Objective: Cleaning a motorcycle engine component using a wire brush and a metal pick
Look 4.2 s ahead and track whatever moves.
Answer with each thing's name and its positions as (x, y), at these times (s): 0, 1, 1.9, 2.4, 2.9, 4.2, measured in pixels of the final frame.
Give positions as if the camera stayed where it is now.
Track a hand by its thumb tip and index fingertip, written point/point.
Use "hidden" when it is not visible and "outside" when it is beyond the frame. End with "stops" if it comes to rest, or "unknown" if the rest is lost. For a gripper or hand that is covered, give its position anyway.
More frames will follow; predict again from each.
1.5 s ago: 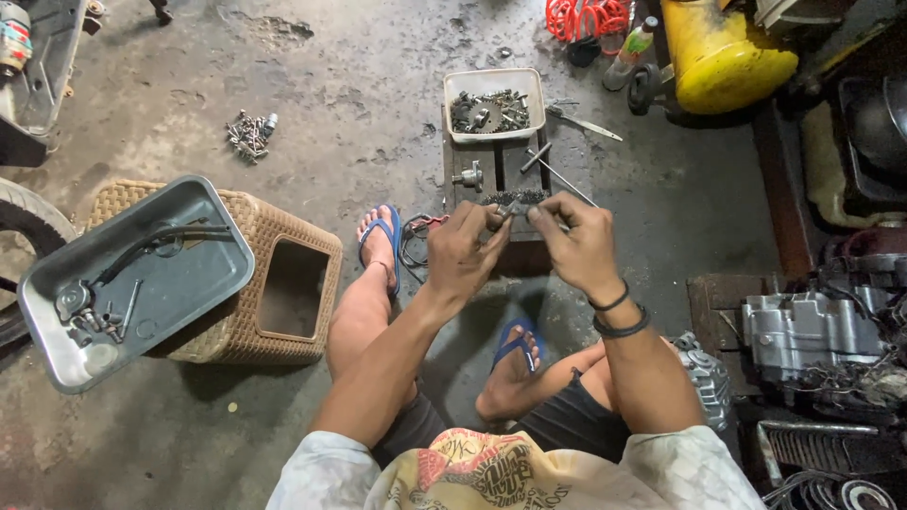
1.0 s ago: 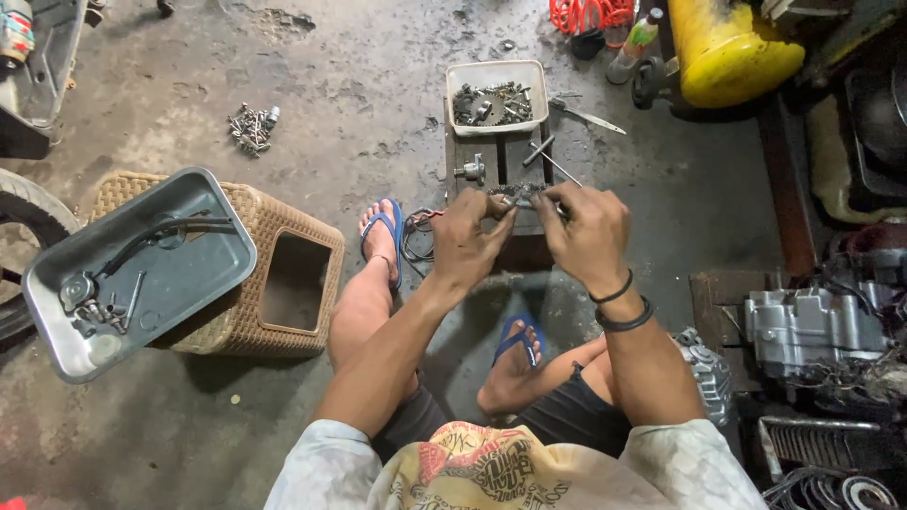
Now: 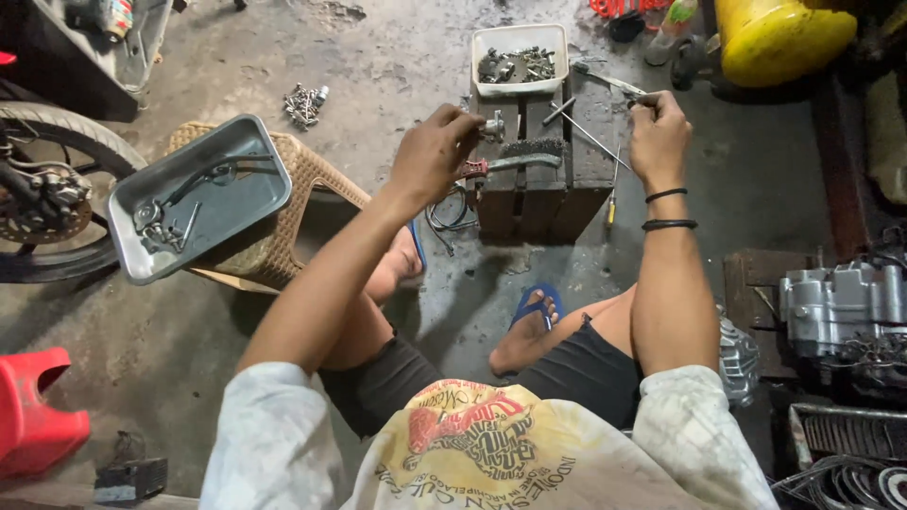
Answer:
small metal engine component: (510, 126) (495, 119) (540, 120) (537, 120) stops
small metal-handled cleaning pick: (638, 98) (668, 113) (581, 144) (558, 137) (559, 132) (598, 138)
left hand: (481, 136)/(484, 120) (498, 128)/(494, 106) (536, 128)/(523, 102) (528, 128)/(520, 105) (532, 126)/(523, 104) (523, 127)/(523, 109)
right hand: (640, 108)/(635, 108) (660, 118)/(666, 111) (576, 135)/(572, 141) (557, 140)/(552, 152) (570, 130)/(560, 144) (603, 130)/(592, 156)

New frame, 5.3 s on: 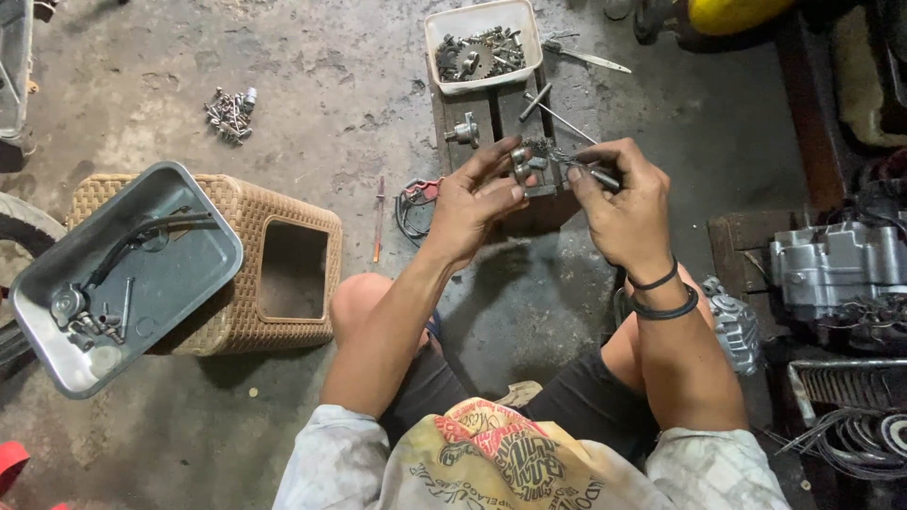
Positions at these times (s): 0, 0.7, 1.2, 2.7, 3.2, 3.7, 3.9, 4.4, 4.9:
small metal engine component: (527, 162) (525, 169) (527, 175) (535, 175) (535, 175) (531, 173) (535, 177) stops
small metal-handled cleaning pick: (590, 173) (571, 187) (567, 197) (579, 188) (584, 183) (586, 183) (592, 180) (581, 189) (583, 190)
left hand: (524, 192)/(514, 140) (534, 192)/(518, 154) (530, 197)/(521, 160) (532, 198)/(523, 163) (530, 200)/(521, 163) (535, 199)/(523, 163) (538, 200)/(526, 164) (544, 204)/(534, 167) (544, 204)/(535, 164)
right hand: (577, 168)/(582, 155) (556, 177)/(559, 173) (549, 186)/(552, 190) (563, 178)/(572, 186) (572, 173)/(577, 180) (572, 175)/(580, 181) (581, 172)/(587, 177) (566, 177)/(571, 184) (568, 183)/(572, 189)

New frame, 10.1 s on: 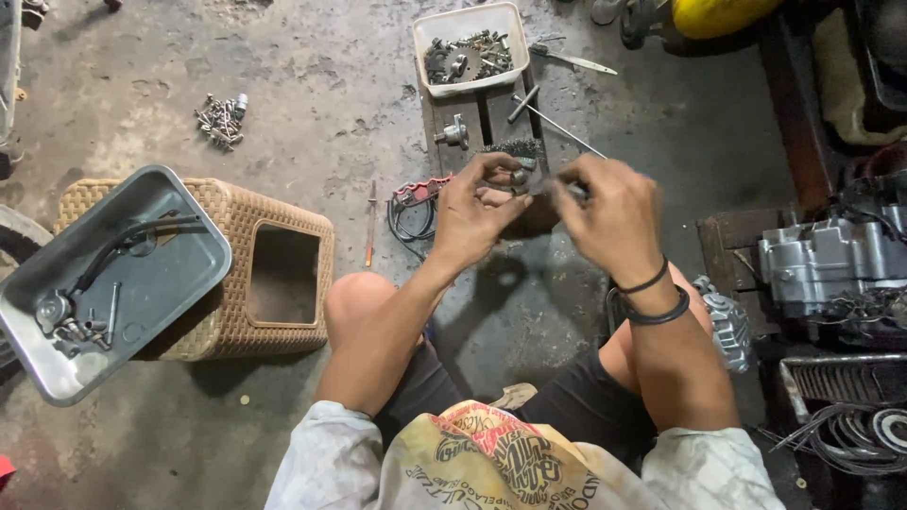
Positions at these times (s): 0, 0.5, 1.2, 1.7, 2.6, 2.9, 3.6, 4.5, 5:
right hand: (554, 181)/(560, 186) (543, 184)/(553, 184) (538, 194)/(552, 189) (536, 193)/(552, 192) (552, 187)/(559, 182) (536, 193)/(550, 194) (534, 191)/(550, 188) (559, 177)/(569, 177) (549, 187)/(560, 187)

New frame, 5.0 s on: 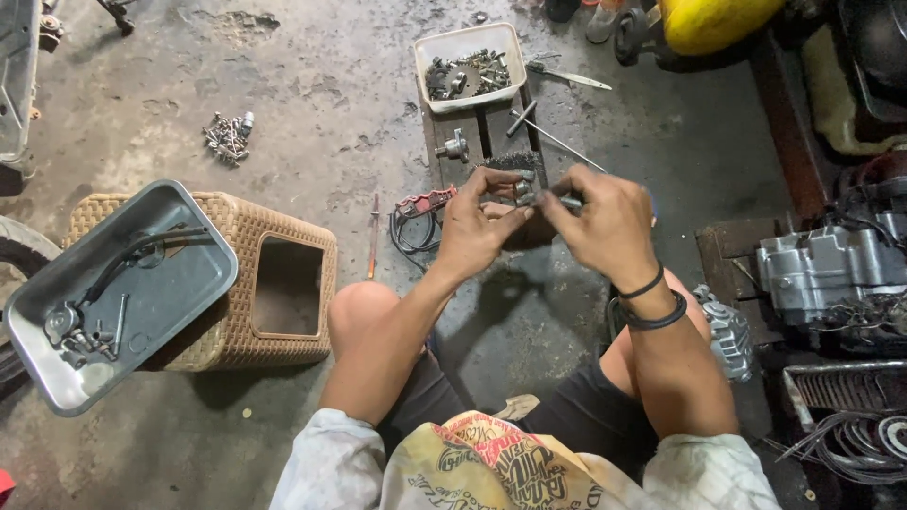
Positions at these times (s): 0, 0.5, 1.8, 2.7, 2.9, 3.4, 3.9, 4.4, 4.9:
small metal engine component: (522, 191) (527, 191) (523, 198) (503, 206) stops
small metal-handled cleaning pick: (564, 200) (610, 178) (590, 192) (560, 205) (560, 205) (558, 209) (556, 212) stops
left hand: (529, 210)/(517, 177) (532, 210)/(524, 169) (508, 200)/(533, 171) (498, 193)/(518, 183) (495, 193)/(517, 181) (498, 190)/(517, 184) (494, 183)/(505, 175) (487, 185)/(497, 178) (484, 185)/(488, 176)
right hand: (547, 196)/(557, 197) (596, 167)/(604, 170) (575, 177)/(579, 180) (538, 189)/(547, 194) (542, 188)/(549, 194) (535, 196)/(546, 200) (540, 199)/(542, 208) (535, 196)/(540, 207) (530, 200)/(534, 211)

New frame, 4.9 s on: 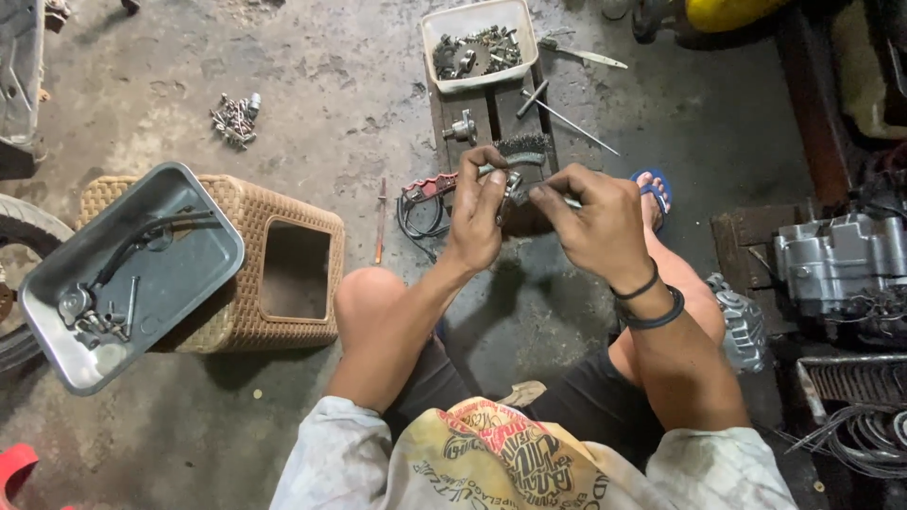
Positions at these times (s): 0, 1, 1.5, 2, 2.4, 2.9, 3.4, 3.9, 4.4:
small metal engine component: (510, 188) (503, 181) (501, 179) (499, 185) (529, 213) (545, 230) (546, 229) (554, 191) (531, 185)
small metal-handled cleaning pick: (561, 198) (562, 184) (557, 185) (555, 188) (574, 155) (566, 166) (570, 177) (601, 166) (586, 153)
left hand: (493, 169)/(497, 159) (487, 162)/(491, 152) (488, 165)/(493, 153) (478, 165)/(484, 153) (529, 189)/(547, 155) (540, 195)/(555, 183) (532, 184)/(545, 175) (544, 196)/(545, 172) (515, 177)/(526, 173)
right hand: (540, 185)/(544, 196) (548, 174)/(553, 180) (543, 177)/(546, 180) (535, 176)/(538, 183) (570, 148)/(568, 151) (566, 161)/(562, 160) (576, 174)/(572, 172) (602, 165)/(599, 166) (589, 154)/(582, 159)

